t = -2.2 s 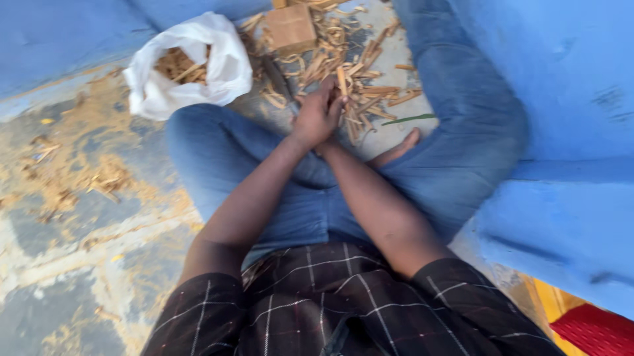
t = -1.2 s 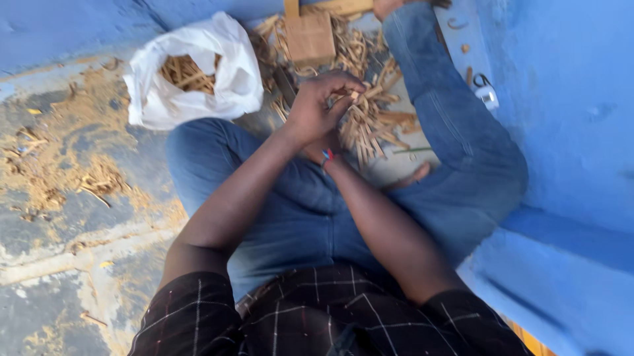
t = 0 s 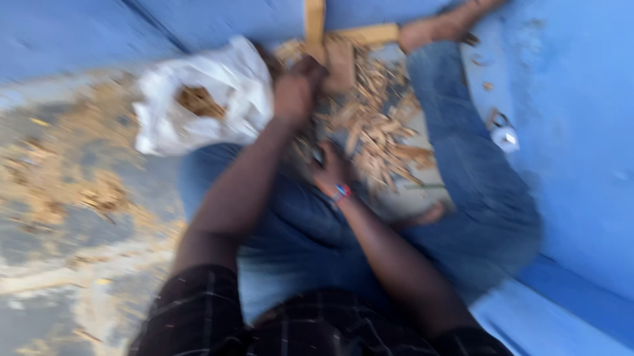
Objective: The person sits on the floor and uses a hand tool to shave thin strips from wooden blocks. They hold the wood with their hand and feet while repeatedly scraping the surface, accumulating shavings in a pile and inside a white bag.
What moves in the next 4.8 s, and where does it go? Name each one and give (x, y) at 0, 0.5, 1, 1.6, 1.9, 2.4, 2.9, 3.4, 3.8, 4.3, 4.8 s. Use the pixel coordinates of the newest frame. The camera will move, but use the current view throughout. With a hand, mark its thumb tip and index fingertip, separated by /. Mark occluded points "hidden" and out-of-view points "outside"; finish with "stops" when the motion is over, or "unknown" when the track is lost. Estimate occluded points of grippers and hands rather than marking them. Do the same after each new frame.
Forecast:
wide flat chisel: (313, 140) (313, 135) (312, 136) (328, 139) (345, 118) (361, 107) (347, 102) (347, 121) (336, 124) (337, 122) (339, 110)
thin wooden stick: hidden hidden hidden (307, 62) (308, 62) (309, 58) (292, 60) (296, 55) (299, 56) (314, 61) hidden
left hand: (316, 79)/(323, 69) (314, 90)/(324, 78) (307, 87)/(314, 76) (313, 87)/(313, 81) (315, 91)/(311, 75) (309, 90)/(311, 70) (294, 82)/(295, 72) (306, 88)/(300, 68) (309, 85)/(303, 69) (313, 81)/(314, 72) (312, 68)/(315, 58)
right hand: (307, 157)/(317, 144) (306, 161)/(318, 144) (310, 157)/(317, 148) (325, 162)/(329, 152) (338, 148)/(345, 132) (357, 132)/(361, 116) (345, 132)/(349, 115) (342, 148)/(348, 133) (335, 149)/(340, 134) (334, 149)/(339, 135) (334, 134)/(340, 121)

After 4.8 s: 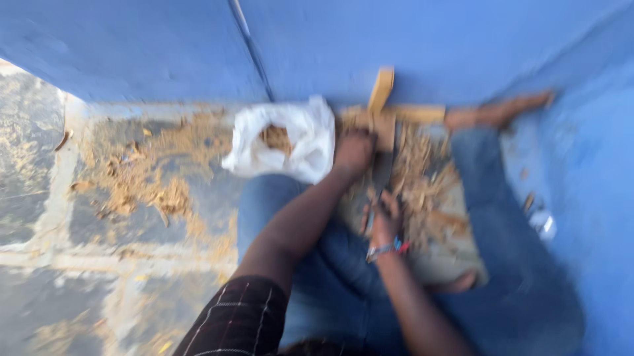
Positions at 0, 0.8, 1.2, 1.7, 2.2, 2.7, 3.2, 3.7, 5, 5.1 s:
wide flat chisel: (380, 183) (377, 200) (384, 195) (384, 198) (372, 195) (371, 190) (374, 183) (376, 180) (376, 167) (380, 165)
left hand: (368, 145)/(371, 139) (366, 164)/(370, 158) (364, 158)/(368, 153) (397, 190)/(399, 186) (402, 206)/(396, 205) (399, 200)/(399, 198) (399, 187)/(400, 187) (402, 185)/(396, 186) (376, 166)/(376, 165) (364, 152)/(361, 151)
right hand: (374, 199)/(380, 190) (371, 219)/(379, 206) (375, 215)/(384, 203) (371, 219)/(383, 206) (369, 220)/(369, 215) (368, 218)/(369, 215) (368, 207)/(369, 206) (373, 208)/(374, 204) (377, 184)/(381, 170) (379, 183)/(385, 169)

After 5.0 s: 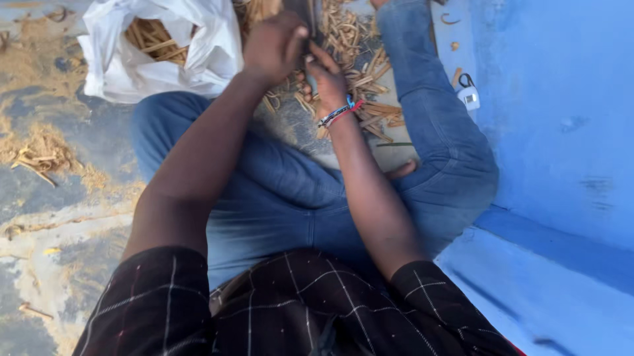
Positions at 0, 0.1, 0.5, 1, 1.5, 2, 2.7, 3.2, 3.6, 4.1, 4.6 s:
wide flat chisel: (305, 35) (309, 30) (352, 31) (330, 31) (314, 49) (310, 48) (310, 56) (304, 58) (302, 56) (292, 11) (340, 19)
left hand: (304, 29)/(303, 28) (285, 12)/(281, 12) (286, 25)/(280, 18) (279, 24)/(282, 15) (281, 28)/(287, 20) (285, 26)/(289, 16) (279, 25)/(287, 7) (285, 36)/(289, 11) (287, 34)/(291, 11) (287, 42)/(295, 15) (275, 28)/(283, 8)
right hand: (311, 57)/(312, 40) (312, 54)/(317, 35) (348, 38)/(352, 23) (324, 54)/(325, 43) (312, 71)/(317, 59) (306, 74)/(316, 53) (312, 81)/(316, 63) (307, 81)/(307, 66) (304, 80)/(306, 62) (299, 43)/(300, 27) (330, 46)/(340, 32)

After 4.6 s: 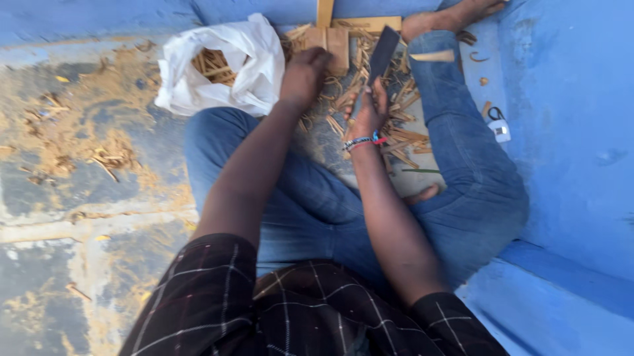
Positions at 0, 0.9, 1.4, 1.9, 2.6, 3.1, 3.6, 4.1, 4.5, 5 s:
wide flat chisel: (376, 67) (345, 94) (334, 101) (334, 92) (331, 69) (328, 65) (374, 68) (348, 92) (343, 99) (337, 101)
right hand: (366, 89)/(375, 78) (342, 114)/(351, 97) (333, 118)/(338, 103) (333, 113)/(337, 96) (334, 86)/(336, 73) (332, 87)/(334, 74) (364, 94)/(367, 85) (345, 110)/(346, 102) (342, 117)/(348, 100) (340, 121)/(342, 105)

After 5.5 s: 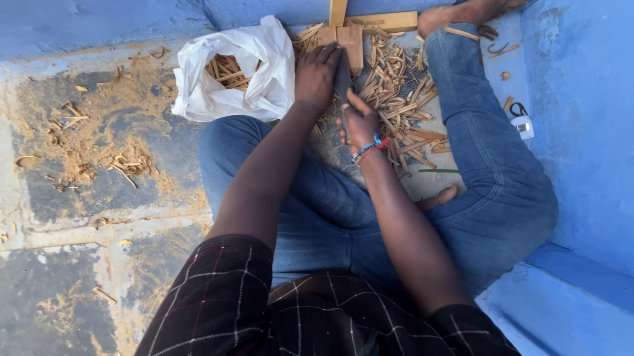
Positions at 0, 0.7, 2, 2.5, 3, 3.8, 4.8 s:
wide flat chisel: (343, 89) (370, 52) (363, 75) hidden hidden (443, 69) hidden
left hand: (330, 67)/(338, 46) (325, 68)/(321, 26) (235, 62)/(243, 54) unknown
right hand: (344, 106)/(347, 90) (361, 78)/(373, 61) (360, 90)/(367, 79) (393, 82)/(397, 78) (472, 76)/(467, 81) (442, 74)/(449, 65) unknown

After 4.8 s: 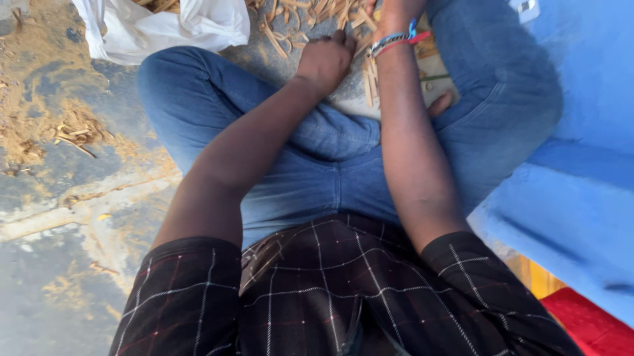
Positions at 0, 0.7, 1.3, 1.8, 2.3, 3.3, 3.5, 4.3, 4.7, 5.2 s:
wide flat chisel: hidden hidden outside outside outside outside outside (298, 1) outside outside
thin wooden stick: hidden (346, 44) outside outside hidden outside outside outside outside outside
left hand: (342, 60)/(345, 43) (321, 40)/(332, 36) outside outside outside outside outside outside outside outside

